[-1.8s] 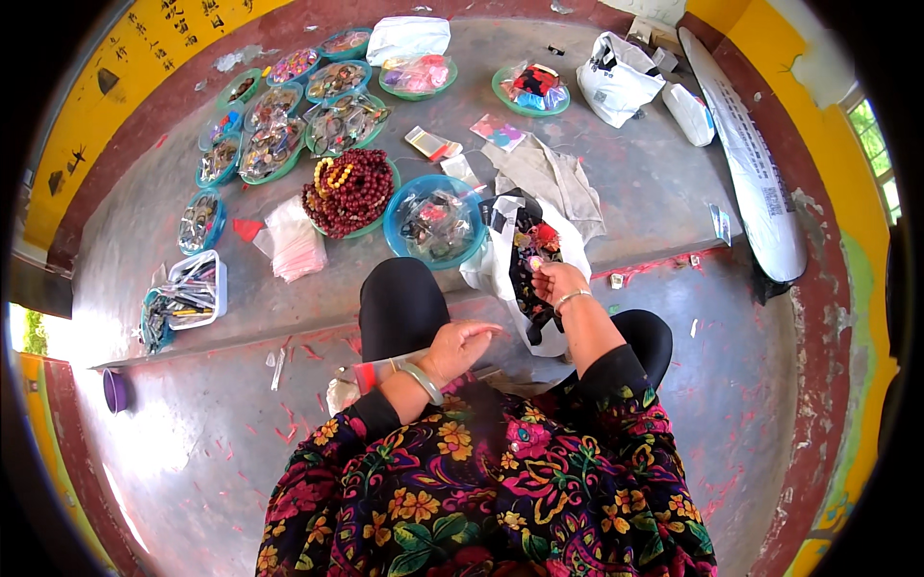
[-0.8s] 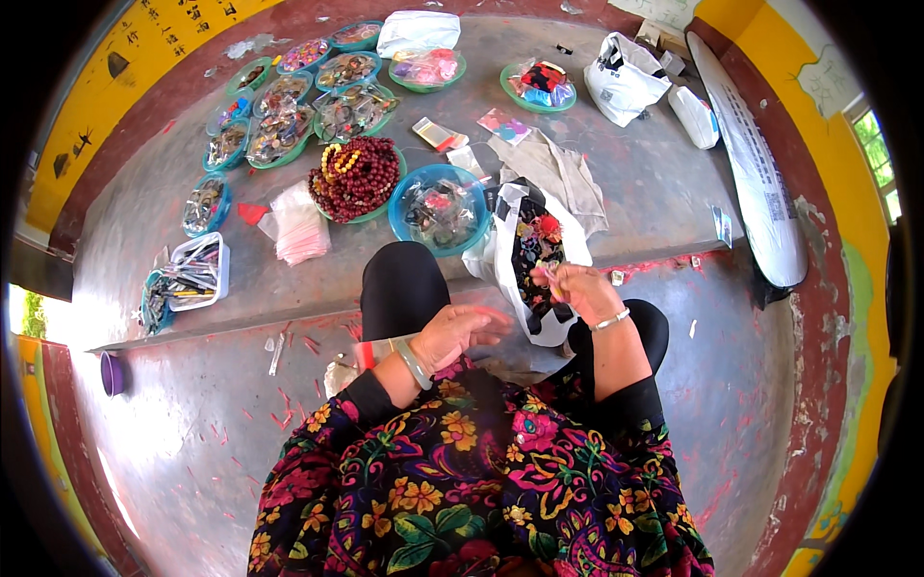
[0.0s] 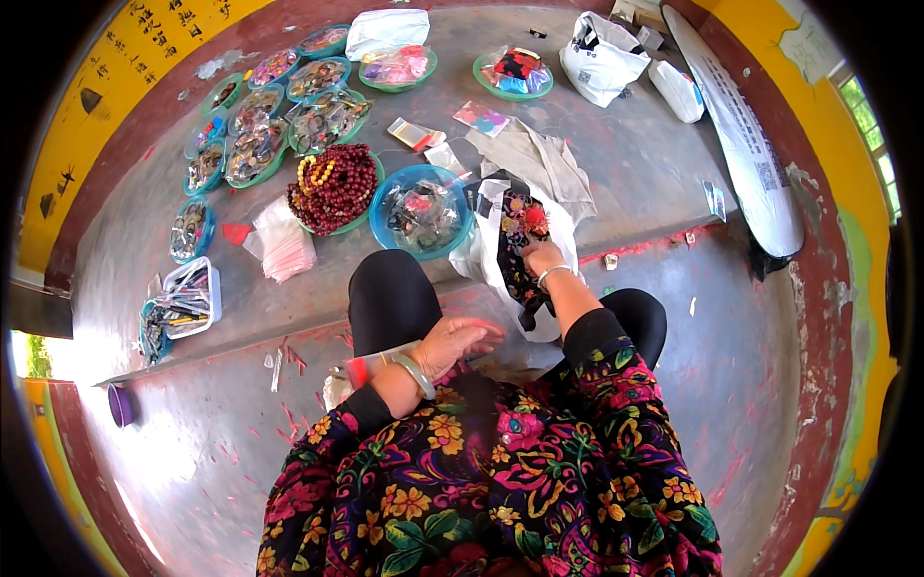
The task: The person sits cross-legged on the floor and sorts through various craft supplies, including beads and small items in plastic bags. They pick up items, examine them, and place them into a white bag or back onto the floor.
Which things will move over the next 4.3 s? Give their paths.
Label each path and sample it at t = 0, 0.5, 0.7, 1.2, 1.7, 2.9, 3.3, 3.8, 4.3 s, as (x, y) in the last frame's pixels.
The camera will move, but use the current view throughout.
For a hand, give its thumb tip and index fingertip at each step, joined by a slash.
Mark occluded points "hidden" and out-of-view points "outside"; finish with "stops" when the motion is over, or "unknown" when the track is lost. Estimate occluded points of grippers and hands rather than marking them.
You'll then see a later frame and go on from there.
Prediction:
small clear self-seal bag: (482, 338) (480, 338) (480, 338) (480, 337) (479, 337) (475, 331) (474, 329) (466, 325) (481, 330)
black hair tie with ornament: hidden hidden hidden (524, 243) (521, 247) (505, 333) (508, 327) (513, 309) (492, 325)
left hand: (484, 329)/(498, 331) (483, 330)/(497, 334) (482, 329)/(496, 332) (481, 328)/(495, 331) (481, 327)/(495, 331) (466, 321)/(484, 319) (464, 321)/(484, 317) (463, 317)/(480, 315) (478, 329)/(490, 317)
right hand: (527, 258)/(520, 250) (517, 278)/(516, 272) (512, 259)/(514, 257) (533, 223)/(529, 224) (523, 231)/(521, 227) (511, 341)/(500, 306) (508, 342)/(499, 312) (528, 312)/(527, 303) (515, 325)/(508, 316)

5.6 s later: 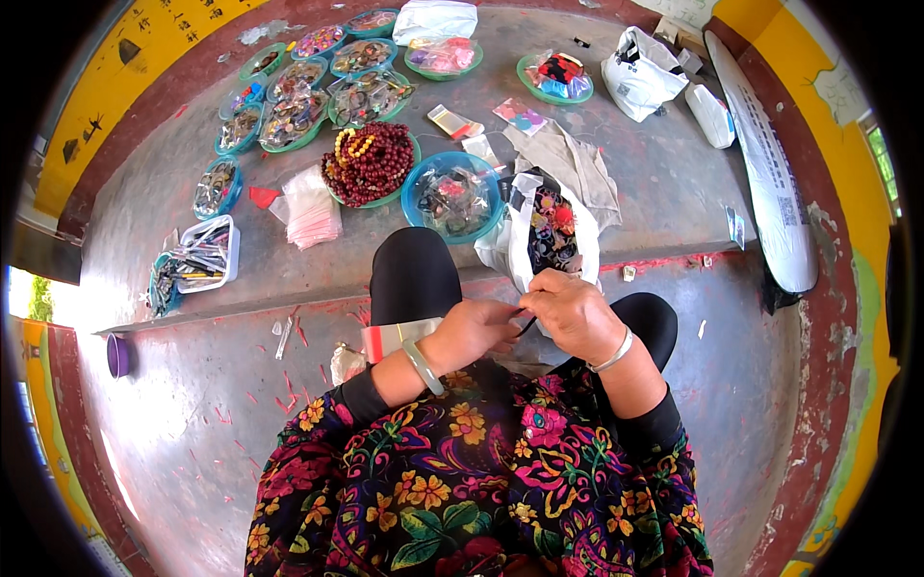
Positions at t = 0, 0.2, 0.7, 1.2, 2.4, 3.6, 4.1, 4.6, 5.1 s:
black hair tie with ornament: (523, 322) (518, 330) (515, 333) (511, 312) (511, 327) (503, 335) (501, 332) (507, 323) (514, 319)
left hand: (515, 327)/(522, 320) (517, 328)/(521, 325) (513, 321)/(524, 317) (509, 311)/(521, 297) (507, 306)/(521, 295) (495, 293)/(510, 290) (492, 289)/(509, 288) (487, 281)/(506, 279) (506, 299)/(513, 289)
right hand: (541, 308)/(531, 303) (531, 316)/(524, 312) (523, 312)/(516, 304) (535, 308)/(530, 298) (530, 307)/(527, 300) (521, 321)/(516, 310) (517, 312)/(523, 298) (517, 305)/(517, 291) (527, 302)/(523, 292)

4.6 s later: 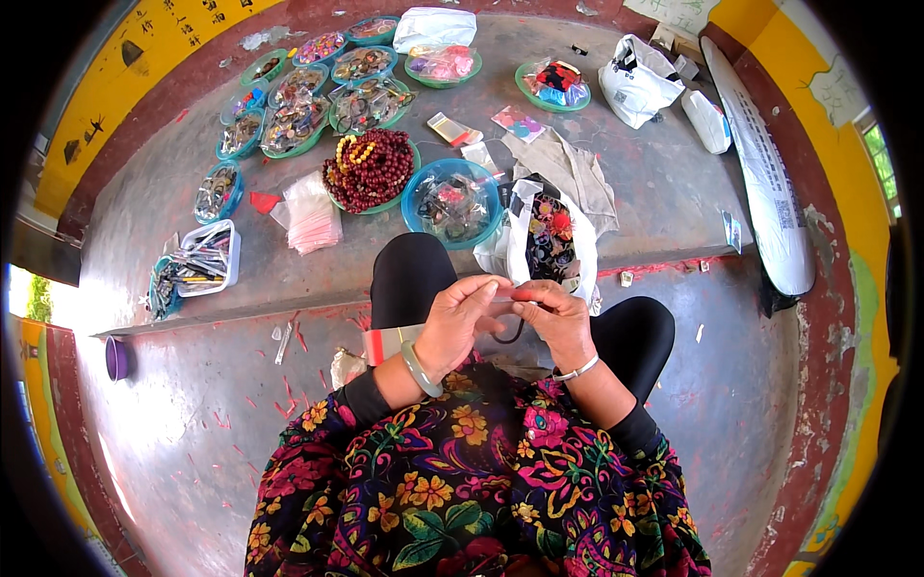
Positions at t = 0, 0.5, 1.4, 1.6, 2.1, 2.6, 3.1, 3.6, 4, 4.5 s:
small clear self-seal bag: (507, 313) (513, 313) (513, 309) (514, 311) (512, 307) (512, 313) (515, 322) (513, 327) stops
left hand: (487, 285)/(505, 282) (506, 302)/(512, 293) (497, 294)/(506, 295) (498, 297)/(509, 294) (493, 293)/(508, 289) (508, 305)/(522, 296) (513, 316)/(521, 301) (509, 318)/(520, 307) stops
right hand: (517, 308)/(516, 294) (526, 305)/(522, 295) (531, 304)/(533, 306) (535, 301)/(534, 307) (536, 298)/(537, 297) (529, 306)/(527, 297) (529, 312)/(530, 307) stops

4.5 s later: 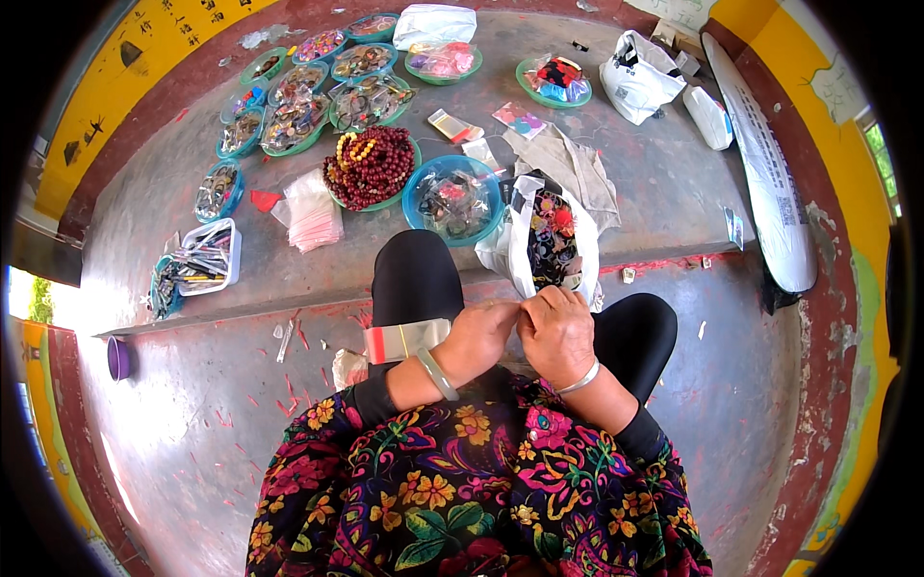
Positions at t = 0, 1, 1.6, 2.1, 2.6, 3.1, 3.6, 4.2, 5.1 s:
black hair tie with ornament: hidden (522, 317) (509, 325) (514, 332) (524, 321) (526, 329) (525, 338) (528, 345) (524, 324)
left hand: (511, 319)/(522, 310) (511, 315)/(520, 308) (498, 303)/(511, 303) (504, 308)/(517, 308) (509, 293)/(523, 292) (520, 302)/(528, 298) (521, 311)/(528, 312) (516, 310)/(531, 313) (512, 300)/(524, 298)
right hand: (529, 313)/(532, 311) (540, 307)/(541, 305) (717, 318)/(714, 316) (696, 368)/(693, 371) (572, 308)/(574, 293) (542, 313)/(542, 310) (541, 317)/(541, 315) (540, 326)/(537, 313) (550, 311)/(549, 289)

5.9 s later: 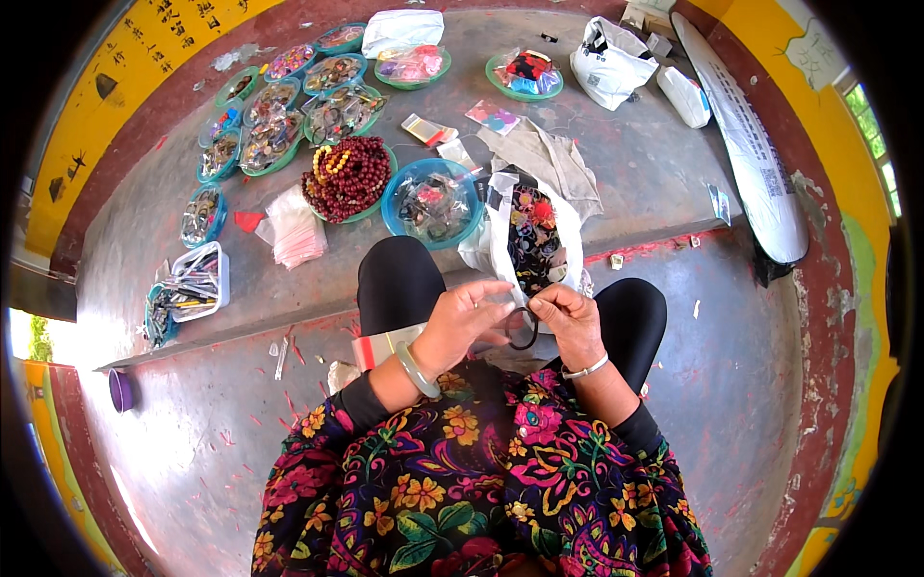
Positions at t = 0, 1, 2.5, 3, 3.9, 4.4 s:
small clear self-seal bag: (520, 323) (504, 294) (524, 300) (531, 304) (530, 292) (527, 292)
black hair tie with ornament: (521, 329) (504, 294) (521, 301) (529, 310) (522, 300) (521, 298)
left hand: (504, 299)/(515, 299) (477, 273)/(489, 277) (510, 310)/(514, 313) (517, 320)/(517, 326) (510, 315)/(510, 315) (508, 316)/(510, 315)
right hand: (530, 305)/(534, 310) (528, 300)/(518, 299) (542, 290)/(537, 288) (539, 294)/(535, 293) (547, 289)/(542, 293) (549, 289)/(542, 291)

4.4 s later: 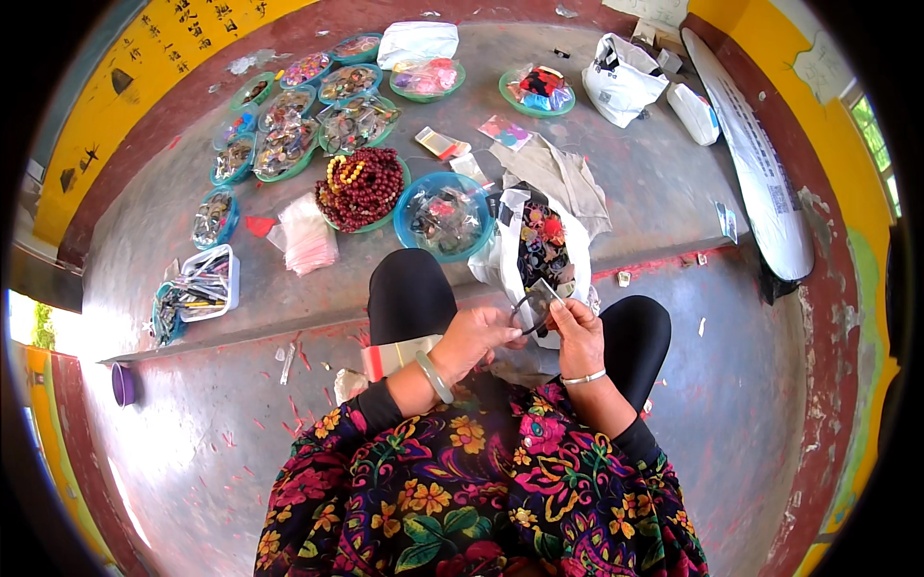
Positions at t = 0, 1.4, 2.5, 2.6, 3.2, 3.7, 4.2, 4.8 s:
left hand: (516, 331)/(518, 329) (372, 339)/(367, 336) (387, 364)/(386, 358) stops
right hand: (557, 305)/(550, 307) (531, 320)/(524, 323) (448, 349)/(463, 349) (448, 348)/(462, 347) (448, 349)/(459, 344) (443, 350)/(458, 349) (448, 353)/(446, 352) (459, 354)/(458, 334)

